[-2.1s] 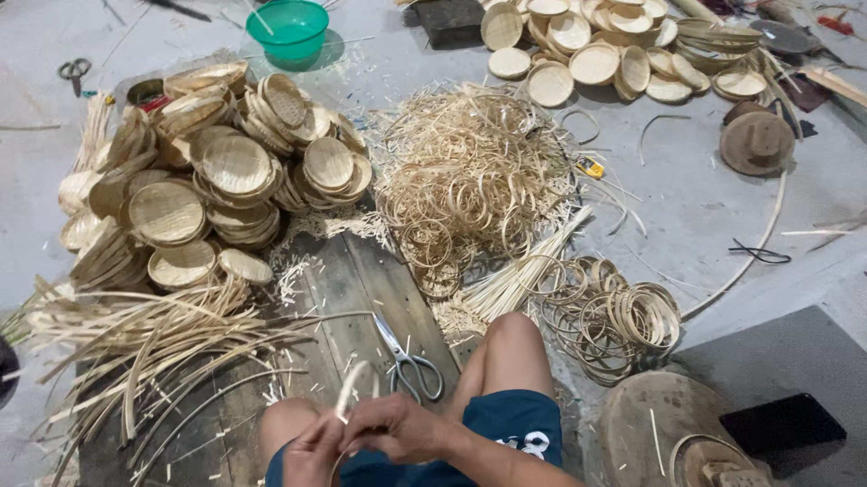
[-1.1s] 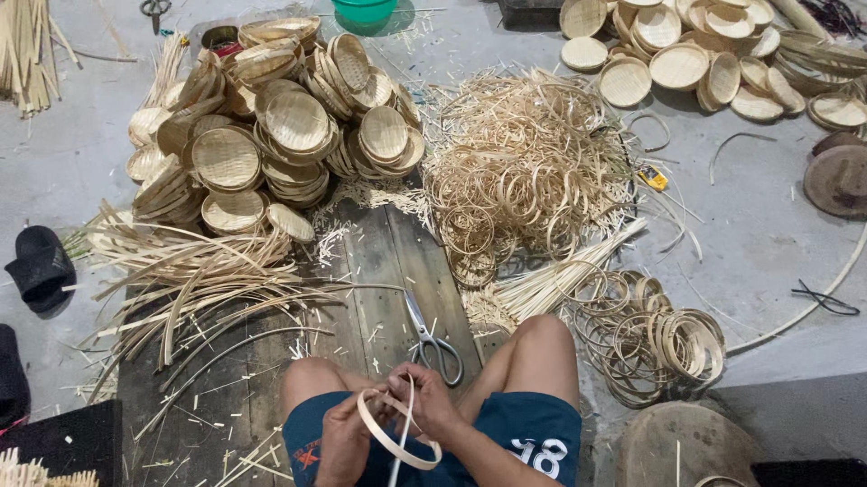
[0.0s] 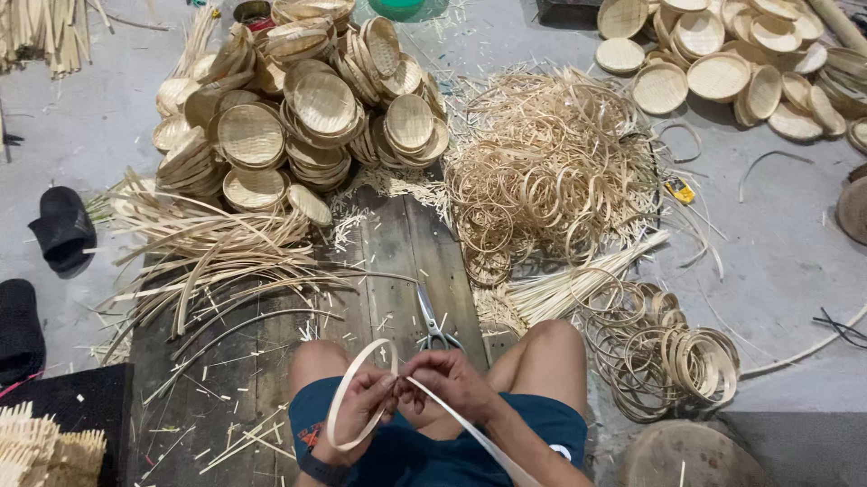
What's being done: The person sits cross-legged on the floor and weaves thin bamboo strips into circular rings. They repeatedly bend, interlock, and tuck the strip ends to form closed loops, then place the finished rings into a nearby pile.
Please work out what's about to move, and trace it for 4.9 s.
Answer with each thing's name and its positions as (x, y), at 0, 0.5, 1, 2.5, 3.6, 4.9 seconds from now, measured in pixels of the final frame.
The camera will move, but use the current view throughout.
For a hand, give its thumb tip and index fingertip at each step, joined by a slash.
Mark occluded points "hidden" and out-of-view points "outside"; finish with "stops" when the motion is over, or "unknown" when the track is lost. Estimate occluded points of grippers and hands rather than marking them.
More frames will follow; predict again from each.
bamboo strip ring: (363, 395) (374, 401) (422, 410) (402, 451) (364, 401) (354, 425)
thin bamboo binding strip: (467, 427) (418, 355) (380, 299) (310, 388) (406, 415) (405, 363)
left hand: (387, 378)/(398, 383) (393, 388)/(400, 391) (398, 388)/(402, 386) (397, 399)/(391, 415) (359, 409)/(351, 400) (384, 405)/(391, 401)
right hand: (419, 373)/(405, 380) (425, 367)/(419, 359) (398, 383)/(403, 357) (402, 409)/(413, 401) (395, 395)/(388, 417) (404, 401)/(398, 391)

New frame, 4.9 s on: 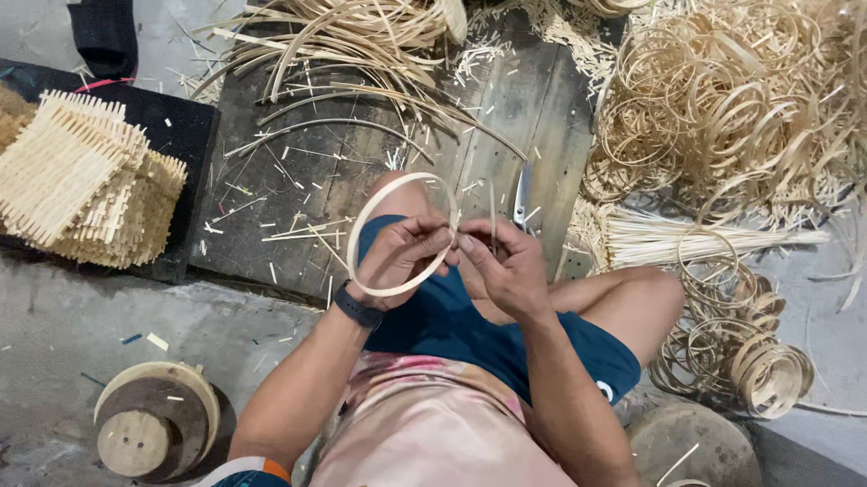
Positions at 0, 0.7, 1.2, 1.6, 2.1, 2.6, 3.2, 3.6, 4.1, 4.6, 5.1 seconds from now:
bamboo strip ring: (402, 235) (408, 247) (404, 240) (408, 245) (412, 246) (439, 267) (451, 268) (424, 262) (432, 275) (426, 280) (437, 298)
thin bamboo binding strip: (485, 203) (480, 244) (498, 229) (484, 249) (477, 269) (488, 258) (482, 256) (522, 248) (475, 266) (465, 270) (489, 277)
left hand: (441, 233)/(448, 229) (450, 250)/(458, 250) (451, 252)/(453, 259) (454, 261)/(454, 264) (456, 263)/(462, 266) (457, 255)/(461, 250) (461, 256)/(468, 246) (459, 264)/(467, 262) (462, 264)/(464, 262) (452, 245)/(464, 267) (458, 258)/(469, 270)
right hand: (467, 242)/(464, 229) (471, 253)/(470, 245) (481, 259)/(481, 244) (475, 258)/(478, 252) (477, 253)/(474, 250) (472, 261)/(480, 245) (484, 252)/(486, 248) (482, 263)/(479, 255) (475, 263)/(476, 263) (471, 268)/(471, 266) (474, 280)/(475, 276)

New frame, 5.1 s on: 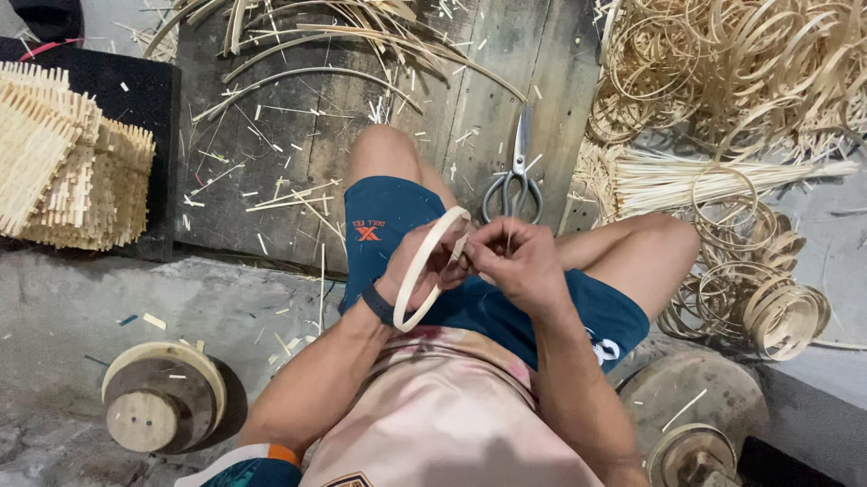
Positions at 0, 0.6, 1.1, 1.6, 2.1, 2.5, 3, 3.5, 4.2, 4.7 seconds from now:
bamboo strip ring: (432, 268) (440, 269) (429, 261) (435, 268) (443, 275) (444, 278) (453, 227) (436, 227) (427, 240) (429, 237)
thin bamboo binding strip: (488, 243) (498, 264) (490, 248) (502, 251) (508, 245) (498, 265) (607, 250) (457, 265) (457, 251) (457, 242)
left hand: (453, 224)/(466, 236) (460, 225)/(478, 237) (449, 218)/(469, 240) (451, 221)/(464, 241) (467, 227)/(475, 251) (463, 231)/(475, 241) (428, 192)/(417, 188) (422, 246)/(422, 229) (415, 261)/(418, 242) (411, 255)/(414, 244)
right hand: (472, 247)/(472, 243) (475, 243)/(491, 232) (474, 245)/(478, 239) (475, 250)/(475, 248) (479, 254)/(482, 254) (480, 249)/(486, 248) (567, 220)/(554, 218) (443, 228)/(443, 236) (432, 252)/(433, 266) (435, 257)/(435, 274)

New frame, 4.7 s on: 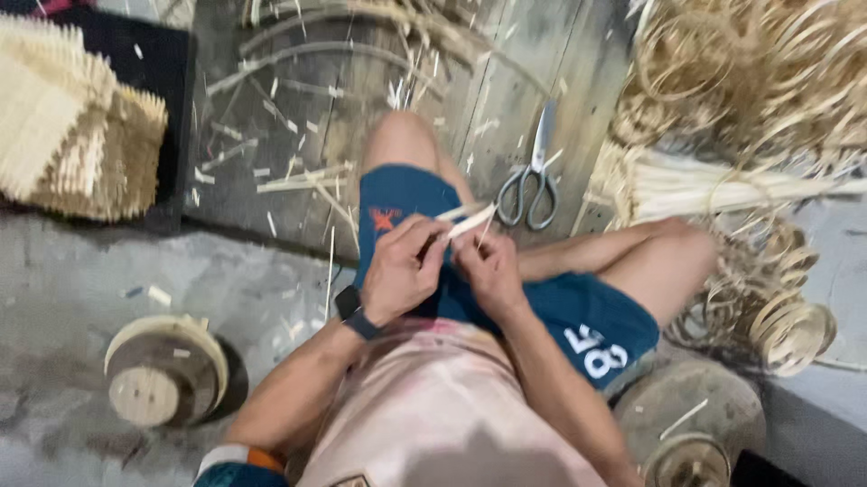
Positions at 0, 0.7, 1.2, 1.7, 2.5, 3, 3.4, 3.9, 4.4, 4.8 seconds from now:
bamboo strip ring: (458, 225) (490, 270) (474, 292) (502, 173) (509, 217) (517, 208) (511, 211) (517, 182) (624, 191) hidden
thin bamboo binding strip: (484, 233) (563, 221) (573, 211) (611, 168) (611, 134) (626, 145) (624, 153) (568, 170) (591, 206) (604, 227)
left hand: (441, 240)/(445, 229) (461, 216)/(470, 208) (472, 152)/(473, 209) (450, 111)/(450, 145) (497, 153)/(472, 187) (494, 137)/(501, 166) (511, 139)/(491, 167) (487, 114)/(473, 139) (442, 154)/(449, 148) (402, 126)/(406, 128)
right hand: (460, 246)/(459, 263) (497, 239)/(502, 224) (470, 245)/(478, 233) (578, 162)/(543, 178) (554, 154)/(567, 194) (575, 155)/(563, 190) (570, 153)/(570, 199) (600, 177)/(570, 217) (628, 180)/(614, 172) (582, 215)/(567, 209)

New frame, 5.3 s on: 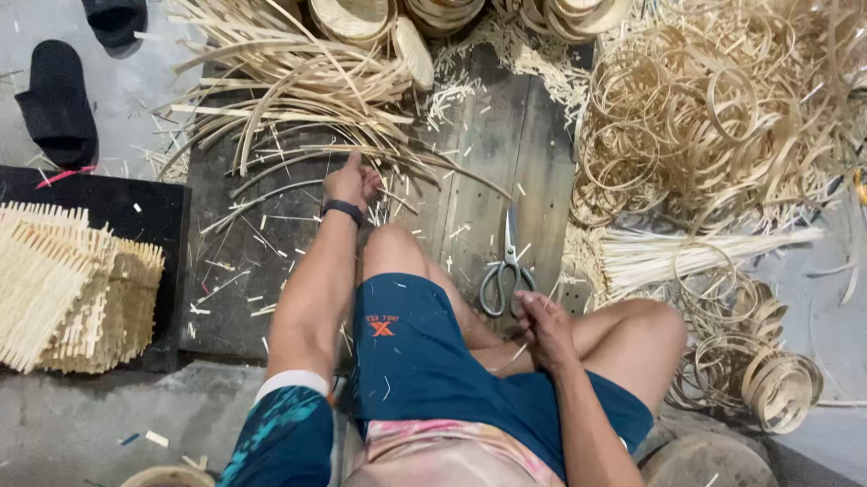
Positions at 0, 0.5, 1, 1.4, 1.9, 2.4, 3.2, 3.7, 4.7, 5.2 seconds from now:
thin bamboo binding strip: (523, 346) (525, 354) (518, 358) (512, 362) (531, 327) (555, 283) hidden hidden (431, 404) (422, 407)
flat flexible bamboo strip: (332, 157) (341, 152) (300, 184) (378, 182) (401, 289) (416, 343) (412, 360) (406, 357) (401, 369) (405, 370)
left hand: (357, 149)/(366, 163) (371, 146)/(374, 153) (356, 117)/(361, 120) (377, 166)/(386, 167) (264, 278)/(263, 259) (271, 292)/(295, 307) (380, 328)/(368, 335) (358, 321)/(358, 330) (399, 348)/(403, 355) (413, 352)/(412, 363)
right hand: (528, 299)/(518, 297) (518, 305)/(507, 308) (498, 306)/(488, 306) (501, 302)/(493, 304) (522, 269)/(513, 270) (547, 268)/(526, 246) (441, 314)/(455, 329) (457, 286)/(460, 284) (447, 358)/(412, 364) (448, 365)/(405, 366)

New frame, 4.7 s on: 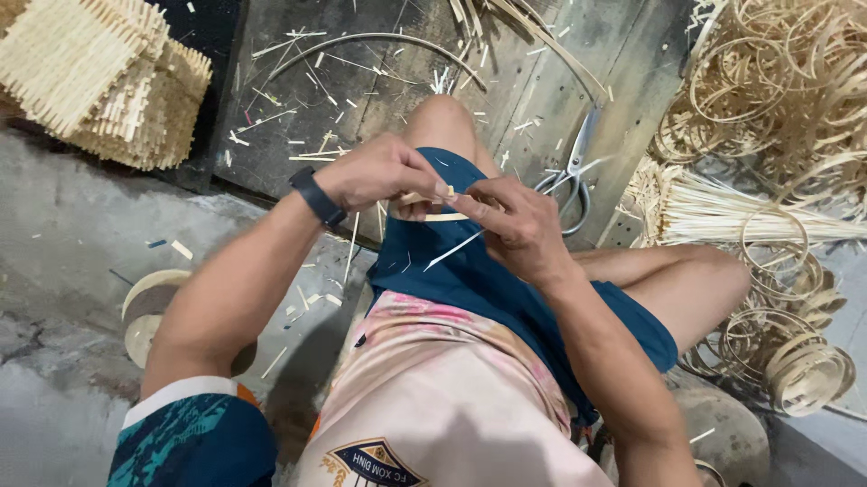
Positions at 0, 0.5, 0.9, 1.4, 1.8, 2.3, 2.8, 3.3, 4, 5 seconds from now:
thin bamboo binding strip: (458, 249) (447, 251) (442, 250) (480, 219) (481, 229) (478, 182) (453, 171) (466, 195) (448, 186) (533, 173)
flat flexible bamboo strip: (436, 207) (440, 211) (441, 209) (440, 210) (452, 211) (458, 169) (464, 175) (456, 171) (463, 176) (537, 237)
left hand: (438, 189)/(439, 199) (451, 198)/(446, 211) (450, 195)/(443, 212) (447, 198)/(443, 207) (452, 206)/(449, 219) (438, 188)/(447, 200) (448, 202)/(451, 206) (441, 194)/(450, 198) (445, 198)/(453, 204) (506, 243)/(512, 257)
right hand: (486, 213)/(452, 199) (484, 222)/(443, 202) (481, 222)/(446, 203) (461, 212)/(461, 196) (457, 212)/(459, 201) (496, 193)/(488, 197) (465, 191)/(470, 205) (479, 207)/(478, 206) (458, 172)/(454, 168) (509, 181)/(497, 197)

